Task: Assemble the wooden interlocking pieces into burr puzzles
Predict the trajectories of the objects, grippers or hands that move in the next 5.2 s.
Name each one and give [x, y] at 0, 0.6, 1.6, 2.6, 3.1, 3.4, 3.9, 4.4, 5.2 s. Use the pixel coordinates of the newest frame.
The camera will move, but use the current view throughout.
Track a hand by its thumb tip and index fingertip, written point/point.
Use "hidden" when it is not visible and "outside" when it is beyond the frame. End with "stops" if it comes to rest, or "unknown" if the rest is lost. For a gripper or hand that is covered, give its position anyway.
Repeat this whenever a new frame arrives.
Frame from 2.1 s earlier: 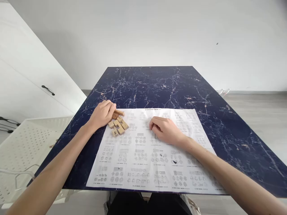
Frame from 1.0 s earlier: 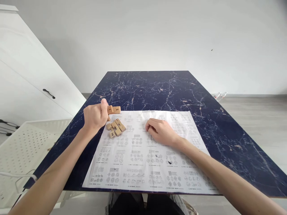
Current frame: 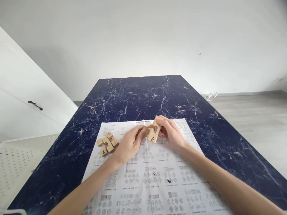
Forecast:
flat slotted wooden piece marked 1: [141, 127] [135, 132] [140, 124] [147, 149] stops
flat slotted wooden piece marked 2: hidden [147, 127] [147, 127] [146, 129] [136, 118] [137, 115] [140, 118] [145, 121] [149, 125]
flat notched wooden piece marked 3: [154, 130] [155, 127] [153, 113] [154, 116] [149, 120] [146, 121] [146, 122] stops
left hand: [147, 128]/[150, 130] [133, 124]/[144, 124] [143, 125]/[144, 126] [141, 131]/[142, 126] [134, 122]/[137, 123] [138, 123]/[138, 115] [139, 128]/[139, 115] [143, 133]/[146, 119] [144, 133]/[149, 123]
right hand: [156, 119]/[161, 128] [157, 116]/[160, 127] [157, 115]/[154, 115] [158, 114]/[158, 119] [154, 119]/[153, 123] [151, 121]/[148, 125] [151, 122]/[150, 129] [148, 124]/[149, 134] [145, 126]/[149, 136]

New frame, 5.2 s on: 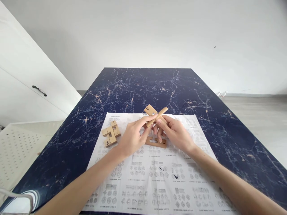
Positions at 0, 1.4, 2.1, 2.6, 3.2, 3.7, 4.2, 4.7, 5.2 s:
flat slotted wooden piece marked 1: [156, 142] [156, 142] [152, 141] [163, 118] [167, 111] [165, 112] [157, 117] [151, 119] [147, 124]
flat slotted wooden piece marked 2: [157, 117] [156, 117] [145, 111] [144, 111] [154, 119] [154, 118] [147, 125] [143, 125] [145, 129]
flat notched wooden piece marked 3: [154, 115] [154, 115] [144, 115] [144, 114] [150, 117] [147, 122] [146, 120] [143, 115] [142, 119]
left hand: [153, 125]/[158, 116] [150, 124]/[157, 114] [142, 114]/[143, 114] [142, 115]/[141, 113] [147, 116]/[144, 109] [156, 124]/[159, 116] [153, 123]/[151, 115] [152, 130]/[146, 107] [144, 117]/[146, 106]
right hand: [155, 118]/[157, 129] [153, 124]/[151, 132] [147, 145]/[152, 137] [162, 116]/[161, 125] [165, 112]/[158, 114] [166, 114]/[158, 110] [159, 118]/[159, 113] [157, 123]/[160, 119] [153, 125]/[153, 124]

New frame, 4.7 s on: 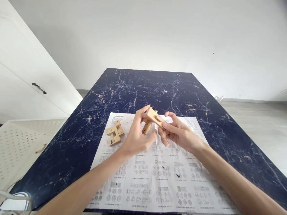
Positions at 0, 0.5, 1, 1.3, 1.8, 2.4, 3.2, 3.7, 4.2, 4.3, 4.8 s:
flat slotted wooden piece marked 1: [156, 119] [152, 123] [154, 123] [157, 125] [179, 109] [187, 108] stops
flat slotted wooden piece marked 2: [148, 125] [150, 128] [158, 125] [160, 126] [180, 107] [187, 107] stops
flat notched wooden piece marked 3: [148, 115] [147, 119] [160, 120] [162, 120] [179, 109] [188, 108] stops
notched wooden block marked 3: [110, 137] [110, 137] [110, 137] [110, 137] [110, 137] [110, 137] [115, 134] [143, 133] [139, 124] [139, 122] [140, 120]
notched wooden block marked 2: [116, 134] [116, 134] [116, 134] [116, 134] [116, 134] [116, 134] [120, 134] [154, 134] [152, 135] stops
notched wooden block marked 1: [119, 128] [119, 128] [119, 128] [119, 128] [119, 128] [119, 128] [125, 131] [157, 133] [159, 128] [159, 127] [163, 123]
left hand: [157, 130]/[152, 107] [150, 116]/[151, 107] [167, 139]/[156, 107] [168, 141]/[158, 107] [158, 124]/[150, 111] [156, 127]/[158, 123] [131, 139]/[124, 122] [157, 150]/[153, 118] [147, 134]/[143, 115] [146, 131]/[143, 112] [142, 120]/[148, 118]
right hand: [162, 122]/[165, 119] [158, 125]/[158, 123] [161, 121]/[155, 121] [164, 122]/[158, 124] [185, 105]/[186, 108] [156, 128]/[154, 131] [156, 128]/[153, 131] [156, 126]/[156, 124] [157, 124]/[156, 125] [158, 122]/[157, 123] [165, 115]/[161, 125]

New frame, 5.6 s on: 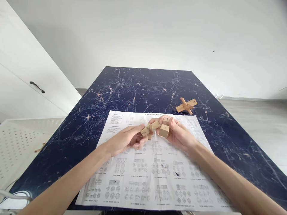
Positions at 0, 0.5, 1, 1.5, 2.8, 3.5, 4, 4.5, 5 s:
notched wooden block marked 3: [150, 128] [149, 126] [146, 127] [149, 126] [150, 118] [147, 127] [148, 126] [144, 120] [148, 124]
notched wooden block marked 1: [165, 128] [163, 121] [157, 128] [153, 132] [149, 123] [148, 123] [149, 132] [146, 124] [149, 128]
left hand: [147, 125]/[149, 141] [147, 125]/[149, 133] [145, 121]/[152, 131] [147, 122]/[148, 127] [149, 128]/[153, 122] [152, 134]/[152, 119] [152, 129]/[155, 121] [152, 131]/[148, 117] [155, 139]/[153, 122]
right hand: [169, 119]/[160, 126] [168, 112]/[163, 121] [161, 120]/[157, 125] [156, 127]/[153, 130] [158, 119]/[154, 120] [151, 130]/[152, 128] [153, 124]/[156, 133] [155, 120]/[156, 124] [153, 126]/[152, 125]

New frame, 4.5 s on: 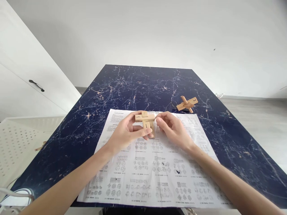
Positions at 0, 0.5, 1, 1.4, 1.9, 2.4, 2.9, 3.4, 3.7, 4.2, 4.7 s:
notched wooden block marked 3: [145, 118] [149, 122] [149, 123] [145, 118] [143, 115] [147, 121] [147, 121] [150, 124] [149, 124] [148, 127] [153, 114]
notched wooden block marked 2: [151, 132] [151, 132] [151, 132] [151, 132] [156, 125] [158, 127] [157, 126] [155, 130] [153, 129] [155, 128] [155, 113]
notched wooden block marked 1: [146, 122] [150, 126] [150, 127] [146, 122] [144, 119] [150, 126] [150, 127] [151, 129] [151, 128] [152, 129] [154, 114]
left hand: [153, 129]/[148, 115] [156, 137]/[153, 120] [155, 138]/[152, 120] [153, 129]/[148, 116] [152, 128]/[144, 111] [155, 136]/[149, 115] [155, 135]/[150, 115] [155, 138]/[152, 118] [155, 139]/[151, 117] [157, 143]/[154, 119] [150, 127]/[145, 109]
right hand: [156, 118]/[157, 122] [154, 125]/[152, 124] [152, 125]/[153, 126] [153, 123]/[152, 118] [156, 132]/[149, 119] [162, 127]/[148, 122] [161, 126]/[146, 124] [156, 129]/[145, 127] [157, 125]/[143, 129] [158, 123]/[159, 133] [160, 113]/[158, 128]

